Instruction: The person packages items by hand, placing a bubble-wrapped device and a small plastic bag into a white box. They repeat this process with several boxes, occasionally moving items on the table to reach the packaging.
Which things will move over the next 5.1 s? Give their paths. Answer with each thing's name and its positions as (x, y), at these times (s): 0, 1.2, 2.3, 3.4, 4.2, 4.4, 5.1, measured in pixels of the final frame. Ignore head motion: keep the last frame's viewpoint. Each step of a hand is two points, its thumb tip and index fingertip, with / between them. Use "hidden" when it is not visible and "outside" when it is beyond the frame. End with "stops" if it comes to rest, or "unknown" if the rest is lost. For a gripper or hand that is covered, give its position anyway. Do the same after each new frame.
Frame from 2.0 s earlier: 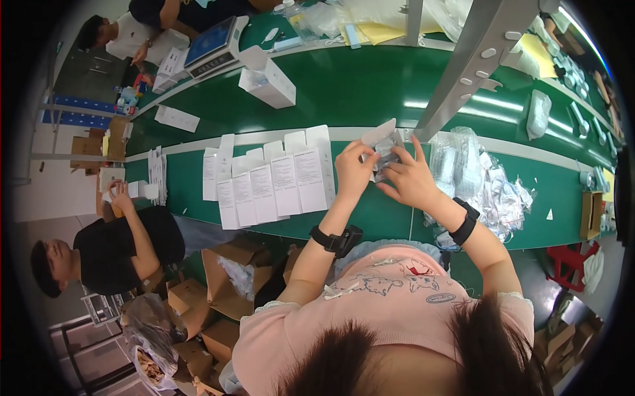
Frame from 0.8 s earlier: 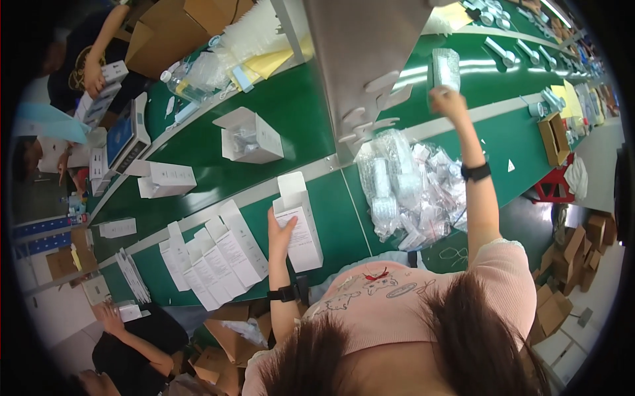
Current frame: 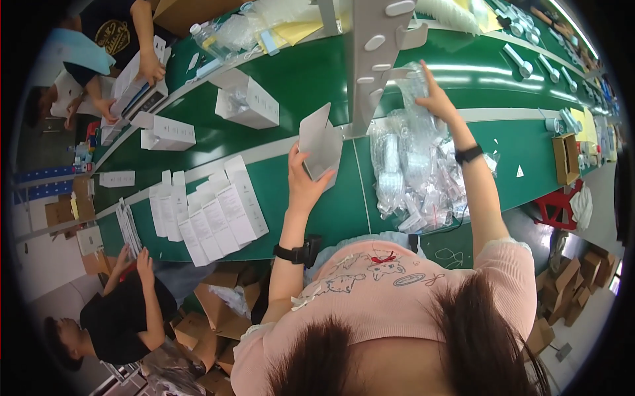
white box: (320, 147) (303, 169) (293, 190) (271, 131) (196, 136) stops
white box: (244, 203) (244, 203) (244, 203) (266, 192) (315, 166) (318, 151) (341, 179)
bubble-wrapped device: (417, 99) (304, 179) hidden hidden hidden hidden hidden
bubble-wrapped device: hidden (482, 113) (482, 113) (482, 113) (482, 113) (438, 58) (382, 133)
small plastic bag: hidden hidden (310, 181) (290, 135) hidden hidden hidden
left hand: (331, 171)/(304, 152) (322, 181)/(284, 175) (302, 171)/(298, 170) (285, 207)/(259, 185) (317, 182)/(299, 147) (325, 180)/(305, 146) (358, 175)/(326, 162)
right hand: (419, 102)/(424, 64) (438, 129)/(440, 117) (322, 191)/(319, 181) (299, 162)/(299, 111) (461, 64)/(463, 54) (436, 73)/(447, 51) (387, 124)/(430, 107)

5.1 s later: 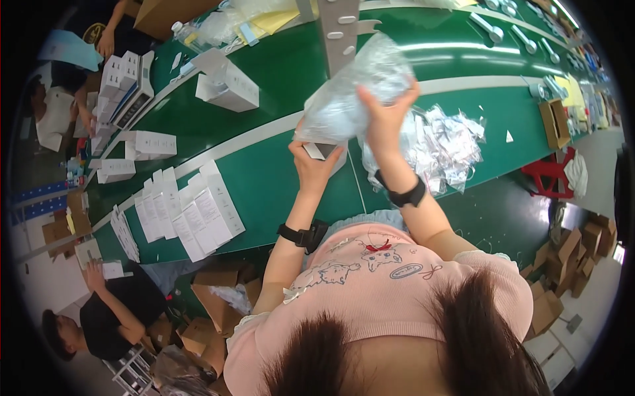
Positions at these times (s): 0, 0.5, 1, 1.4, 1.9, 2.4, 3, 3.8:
white box: (322, 148) (299, 143) (298, 155) (296, 154) (290, 154) (264, 60) (196, 101) (196, 101)
white box: (218, 203) (218, 203) (218, 203) (218, 203) (218, 203) (285, 186) (305, 132) (303, 154)
bubble-wrapped device: (355, 91) (293, 153) (300, 158) hidden hidden hidden hidden hidden
bubble-wrapped device: (396, 118) (396, 118) (396, 118) (396, 118) (396, 118) (396, 118) (401, 126) (295, 114)
small plastic bag: hidden hidden (443, 116) (298, 157) (306, 154) hidden hidden hidden
left hand: (342, 149)/(308, 139) (321, 156)/(283, 152) (311, 167)/(295, 160) (292, 154)/(286, 155) (232, 189)/(204, 181) (292, 190)/(262, 168) (313, 150)/(283, 121) (316, 154)/(282, 148)
right hand: (363, 91)/(404, 71) (405, 126)/(398, 110) (444, 123)/(443, 113) (315, 155)/(313, 146) (315, 171)/(306, 118) (280, 92)/(291, 53) (392, 102)/(393, 82) (292, 133)/(296, 104)

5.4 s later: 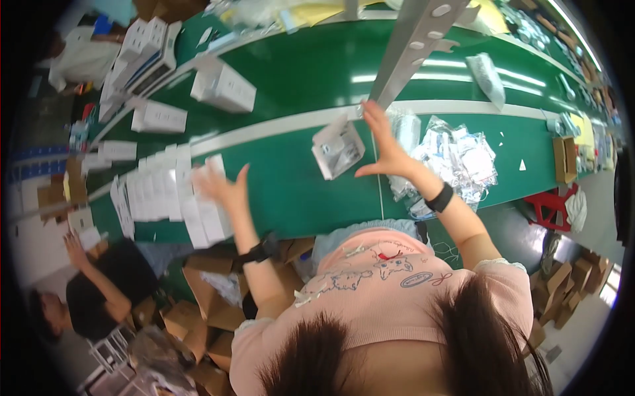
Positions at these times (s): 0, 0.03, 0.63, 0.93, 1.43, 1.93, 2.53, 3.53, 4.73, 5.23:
white box: (338, 148) (338, 148) (319, 48) (153, 128) stops
white box: (213, 206) (213, 206) (308, 180) (309, 177) (346, 135) (350, 138) (345, 142) (300, 69) (292, 65) (292, 65)
white box: hidden hidden (204, 211) (204, 211) (204, 211) (204, 211) (204, 211) (200, 209) (358, 130) (377, 155)
bubble-wrapped device: (405, 139) (405, 139) (405, 139) (400, 144) (418, 121) (353, 139) (345, 142) hidden hidden hidden
bubble-wrapped device: (486, 79) (486, 79) (486, 79) (486, 79) (486, 79) (486, 79) (486, 79) (486, 79) (422, 98) (458, 129)
small plastic bag: hidden hidden hidden hidden hidden hidden (455, 122) (312, 78) hidden hidden
left hand: (251, 168)/(219, 158) (236, 175)/(198, 168) (308, 184)/(284, 155) (309, 176)/(291, 155) (354, 159)/(322, 135) (354, 161)/(317, 147) (345, 160)/(332, 149) (211, 218)/(185, 202) (360, 153)/(341, 116) (389, 163)/(361, 146)
right hand: (351, 167)/(348, 127) (353, 161)/(358, 114) (322, 86)/(340, 52) (389, 141)/(396, 119) (437, 109)/(455, 91) (401, 146)/(393, 133) (455, 134)/(459, 120) (307, 101)/(322, 67) (434, 69)/(426, 66) (394, 117)/(417, 99)

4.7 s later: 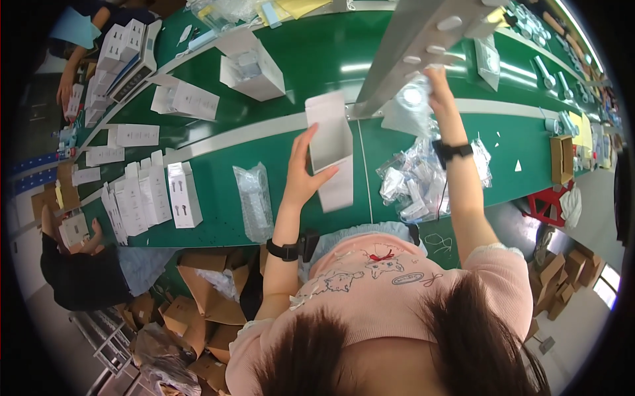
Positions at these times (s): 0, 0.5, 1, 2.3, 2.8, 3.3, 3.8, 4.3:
white box: (330, 150) (354, 175) (336, 157) (320, 176) (265, 82) (224, 76) stops
white box: (184, 196) (184, 196) (184, 196) (184, 196) (179, 198) (191, 203) (206, 191) (303, 162)
bubble-wrapped device: (409, 104) (392, 159) (342, 167) hidden hidden hidden hidden hidden
bubble-wrapped device: (254, 202) (254, 202) (254, 202) (254, 202) (254, 202) (254, 202) (300, 164) (333, 112)
small plastic bag: hidden hidden (453, 135) (332, 162) (292, 75) hidden hidden hidden
left hand: (338, 168)/(316, 127) (372, 175)/(339, 160) (344, 174)/(310, 160) (321, 171)/(315, 168) (190, 178)/(164, 164) (191, 193)/(176, 174) (194, 197)/(171, 194) (322, 181)/(291, 167)
right hand: (424, 67)/(417, 62) (373, 133)/(400, 113) (455, 135)/(461, 119) (363, 178)/(344, 172) (284, 104)/(306, 53) (258, 191)/(241, 198) (311, 181)/(299, 138) (326, 127)/(385, 100)

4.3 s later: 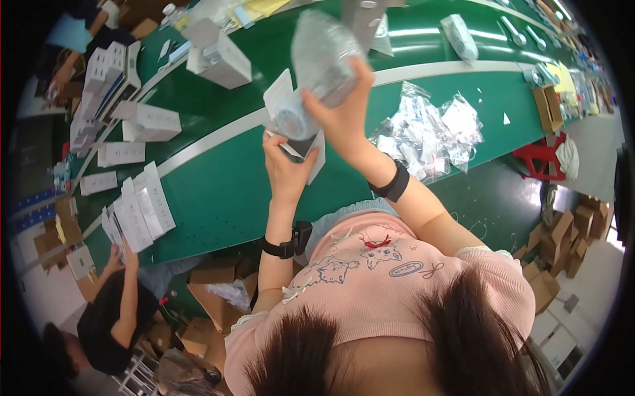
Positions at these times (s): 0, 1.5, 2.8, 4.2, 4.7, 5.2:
white box: (298, 134) (313, 115) (191, 80) stops
white box: (157, 203) (157, 203) (251, 163) (345, 114) (351, 107) (363, 98)
bubble-wrapped device: (381, 35) (381, 35) (321, 43) (355, 116) (362, 104) (370, 97)
small plastic bag: hidden (321, 121) (252, 54) hidden hidden hidden
small plastic bag: hidden hidden hidden hidden (452, 101) (428, 80)
left hand: (319, 149)/(286, 137) (313, 120)/(304, 122) (253, 166)/(232, 152) (343, 140)/(316, 128) (341, 129)/(333, 127) (345, 114)/(337, 115)
right hand: (315, 87)/(364, 50) (346, 126)/(336, 125) (318, 28)/(328, 3) (460, 104)/(468, 93) (455, 103)/(454, 93) (441, 78)/(450, 68)

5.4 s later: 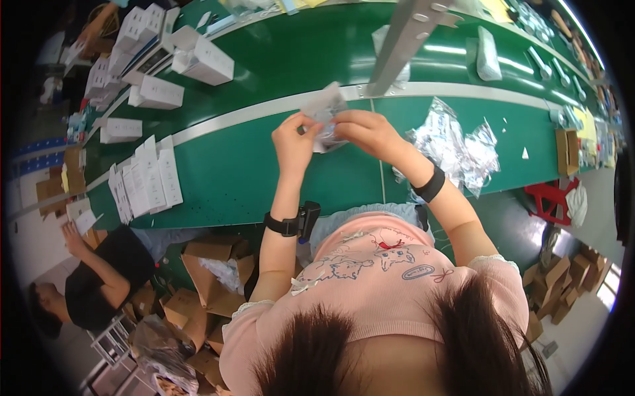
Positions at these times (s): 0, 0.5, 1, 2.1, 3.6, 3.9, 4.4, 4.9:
white box: (325, 117) (331, 125) (336, 123) (284, 33) (218, 52) stops
white box: (169, 173) (169, 173) (169, 173) (269, 144) (320, 111) (325, 122) (333, 113) (326, 121)
bubble-wrapped device: (389, 54) (389, 54) (389, 54) (389, 54) (309, 119) (307, 124) (331, 121) hidden
small plastic bag: (328, 129) (321, 129) (325, 123) (273, 30) hidden hidden hidden hidden
small plastic bag: hidden hidden hidden hidden hidden (483, 134) (366, 132) (331, 126)
left hand: (320, 127)/(312, 128) (318, 127)/(313, 126) (317, 124)/(312, 125) (271, 164)/(250, 131) (342, 137)/(302, 123) (336, 145)/(303, 124) (327, 120)/(321, 118) (310, 128)/(304, 121)
right hand: (351, 131)/(348, 123) (335, 143)/(323, 140) (342, 156)/(324, 149) (272, 49)/(289, 20) (408, 127)/(405, 108) (489, 132)/(490, 120) (374, 118)/(379, 107) (334, 145)/(333, 103)

